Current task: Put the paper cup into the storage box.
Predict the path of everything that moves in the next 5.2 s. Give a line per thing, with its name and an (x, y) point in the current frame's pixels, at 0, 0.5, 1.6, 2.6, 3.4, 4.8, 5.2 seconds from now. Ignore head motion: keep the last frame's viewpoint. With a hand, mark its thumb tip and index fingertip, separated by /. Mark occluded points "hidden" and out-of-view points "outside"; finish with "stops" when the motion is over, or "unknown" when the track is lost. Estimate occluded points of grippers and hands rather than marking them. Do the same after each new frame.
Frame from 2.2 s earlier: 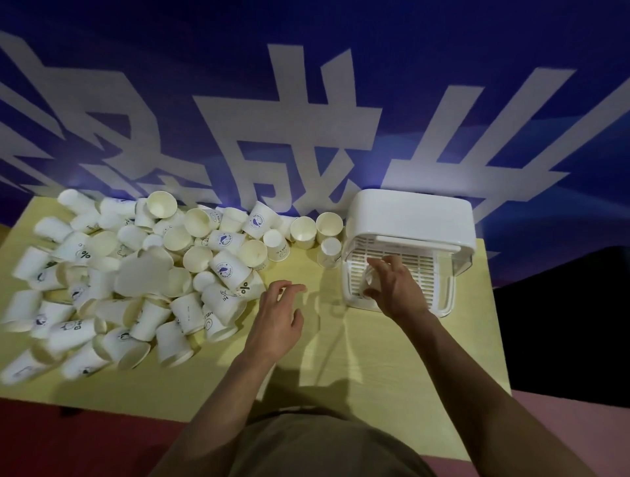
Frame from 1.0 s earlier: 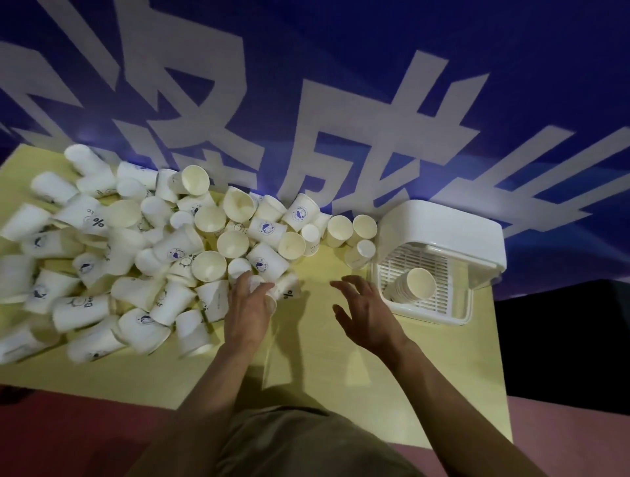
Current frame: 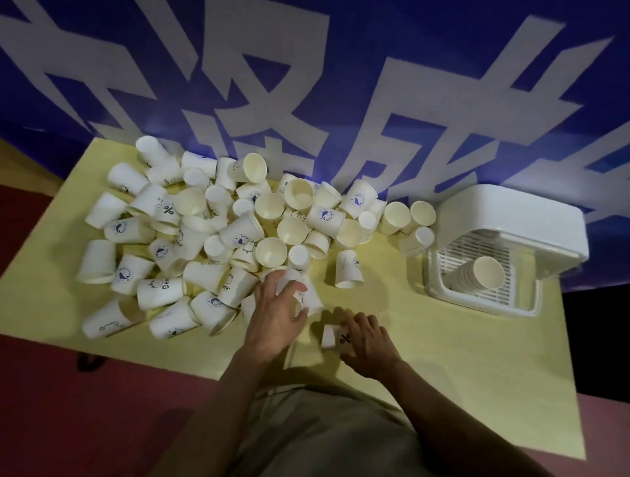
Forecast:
white paper cup: (299, 290) (319, 299) (532, 281) (496, 272) hidden hidden hidden
paper cup with percent sign: (338, 337) (361, 323) (556, 316) (559, 313) (537, 276) (506, 269) hidden
left hand: (307, 309)/(304, 290) (330, 321)/(327, 290) (529, 298)/(537, 262) (498, 287)/(505, 271) (481, 296)/(487, 266) (374, 298)/(371, 272) (360, 294)/(353, 272)
right hand: (339, 355)/(344, 316) (364, 343)/(368, 315) (565, 333)/(587, 301) (568, 329)/(581, 301) (544, 290)/(552, 259) (495, 300)/(499, 276) (479, 316)/(475, 292)

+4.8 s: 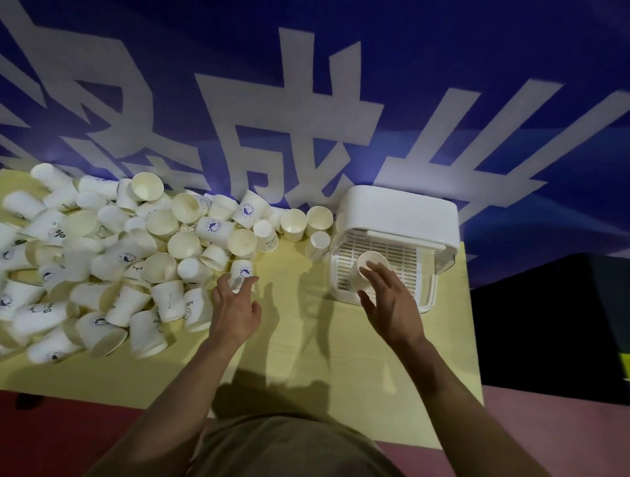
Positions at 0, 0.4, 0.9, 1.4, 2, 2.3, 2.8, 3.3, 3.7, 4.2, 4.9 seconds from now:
paper cup with blue logo: (241, 274) (236, 275) (242, 285) (180, 291) (167, 300) (171, 295) (211, 292) (311, 273) (365, 273) (367, 267) (368, 268)
white paper cup: (242, 243) (242, 243) (242, 243) (242, 243) (239, 245) (240, 248) (277, 284) (352, 297) (414, 313) (430, 310) (430, 290)
left hand: (254, 305)/(253, 279) (250, 302)/(247, 281) (247, 325)/(247, 296) (180, 312)/(175, 284) (169, 318)/(158, 285) (170, 317)/(164, 281) (211, 314)/(207, 278) (310, 301)/(318, 268) (373, 295)/(386, 267) (379, 284)/(392, 257) (377, 289)/(392, 256)
right hand: (363, 296)/(367, 272) (336, 314)/(335, 290) (289, 314)/(291, 292) (230, 268)/(246, 235) (224, 257)/(236, 223) (223, 265)/(238, 232) (263, 297)/(277, 269) (345, 311)/(356, 279) (415, 327)/(427, 295) (435, 322)/(444, 292) (437, 302)/(449, 272)

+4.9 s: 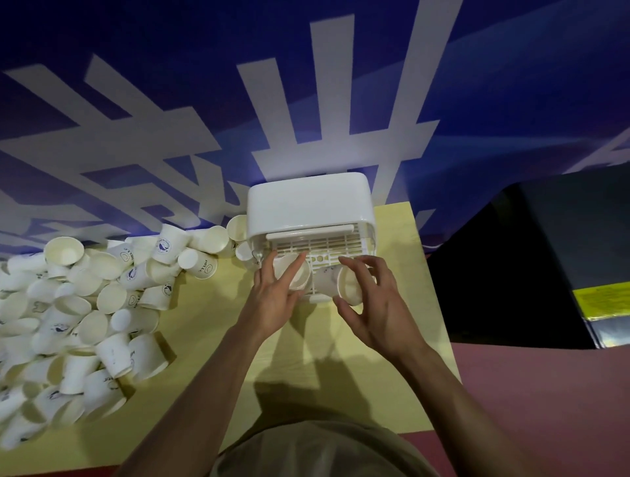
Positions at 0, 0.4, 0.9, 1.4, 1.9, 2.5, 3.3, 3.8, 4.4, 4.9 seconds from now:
white paper cup: (338, 282) (295, 270) (291, 270) hidden hidden hidden hidden hidden hidden hidden
white printed paper cup: (147, 356) (147, 356) (147, 356) (147, 356) (155, 346) (161, 351) (150, 335) (161, 338) (156, 341) (190, 310)
white paper cup with lettering: (198, 264) (198, 264) (198, 264) (198, 264) (198, 264) (198, 264) (200, 270) (212, 304) (216, 312) (243, 307)
left hand: (299, 291)/(302, 252) (271, 300)/(267, 260) (243, 315)/(234, 283) (209, 333)/(198, 303) (158, 375)/(155, 349) (151, 369)/(143, 358) (134, 350)/(136, 334) (150, 350)/(150, 333) (151, 359)/(147, 333) (189, 332)/(181, 299)
right hand: (338, 297)/(345, 259) (296, 286)/(297, 245) (284, 289)/(279, 253) (262, 298)/(261, 274) (187, 339)/(185, 320) (182, 325)/(185, 303) (178, 279)/(189, 255) (204, 326)/(205, 283) (196, 329)/(209, 309) (216, 337)/(225, 293)

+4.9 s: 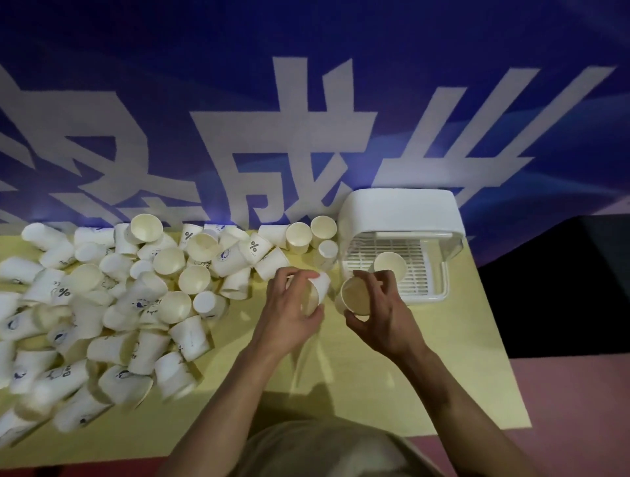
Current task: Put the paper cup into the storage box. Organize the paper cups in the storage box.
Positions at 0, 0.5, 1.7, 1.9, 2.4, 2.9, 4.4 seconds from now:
white printed paper cup: (312, 291) (404, 268) (390, 268) hidden hidden hidden hidden
white paper cup with lettering: (356, 294) (432, 289) (417, 259) (402, 262) (384, 265) hidden hidden
left hand: (322, 309)/(317, 277) (411, 283)/(400, 246) (391, 284)/(377, 252) (376, 288)/(364, 263) (356, 306)/(348, 284) (295, 325)/(281, 304) (400, 285)/(385, 245)
right hand: (347, 315)/(356, 277) (435, 305)/(449, 265) (426, 273)/(439, 230) (406, 276)/(414, 241) (381, 285)/(388, 253) (364, 305)/(371, 274) (400, 275)/(402, 247)

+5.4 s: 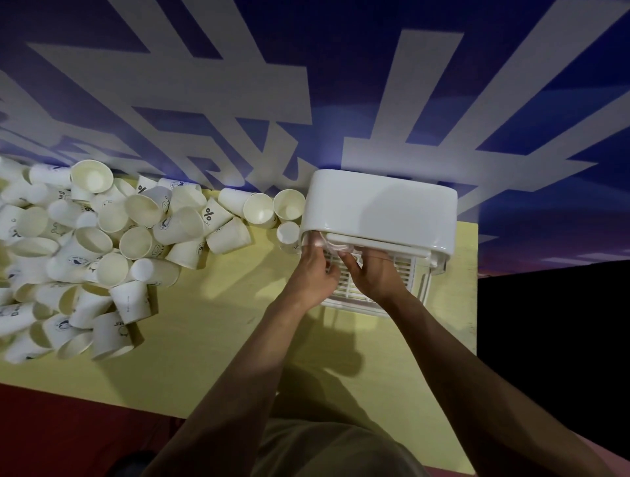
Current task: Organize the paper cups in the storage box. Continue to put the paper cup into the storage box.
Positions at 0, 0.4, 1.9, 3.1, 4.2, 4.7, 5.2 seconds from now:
white paper cup: (131, 301) (131, 301) (131, 301) (130, 300) (125, 312) (119, 322) (219, 315)
white paper cup with small logo: (155, 272) (155, 272) (155, 272) (150, 272) (182, 295) (194, 308) (280, 333)
left hand: (335, 266)/(324, 223) (333, 264)/(319, 223) (307, 310)/(286, 267) (108, 311)/(104, 290) (117, 326)/(104, 326) (116, 338)/(97, 338) (217, 338)/(201, 307)
right hand: (343, 251)/(351, 254) (339, 249)/(347, 254) (330, 291)/(339, 274) (126, 291)/(140, 259) (179, 319)/(176, 271) (174, 321)/(188, 298) (262, 350)/(275, 310)

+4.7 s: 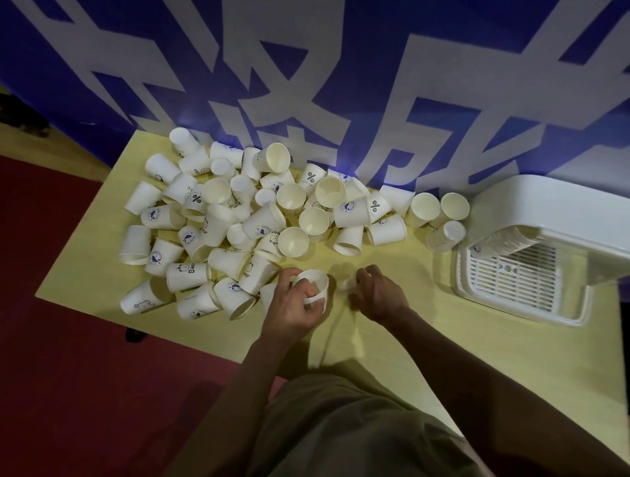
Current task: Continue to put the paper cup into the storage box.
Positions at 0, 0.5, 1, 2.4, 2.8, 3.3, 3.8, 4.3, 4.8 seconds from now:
white paper cup: (311, 288) (435, 293) (543, 282) (499, 282) stops
white paper cup with small logo: (354, 289) (486, 319) (615, 330) (520, 276) (509, 281) stops
white paper cup with blue print: (348, 240) (348, 240) (348, 240) (348, 240) (348, 240) (348, 240) (349, 242) (344, 254) (356, 255)
paper cup with blue logo: (387, 230) (387, 230) (387, 230) (387, 230) (387, 230) (387, 230) (387, 230) (388, 230) (412, 235)
left hand: (321, 301)/(310, 297) (434, 310)/(430, 279) (541, 298)/(556, 269) (480, 312)/(474, 275) (440, 319)/(435, 283) (371, 261)/(355, 237) (363, 265)/(361, 247) (359, 269)/(350, 244) (368, 271)/(362, 238)
right hand: (350, 296)/(360, 278) (474, 328)/(491, 291) (605, 339)/(621, 313) (521, 289)/(519, 256) (507, 297)/(511, 263) (471, 308)/(475, 280) (428, 282)/(429, 261) (396, 242)/(401, 233) (421, 242)/(421, 233)

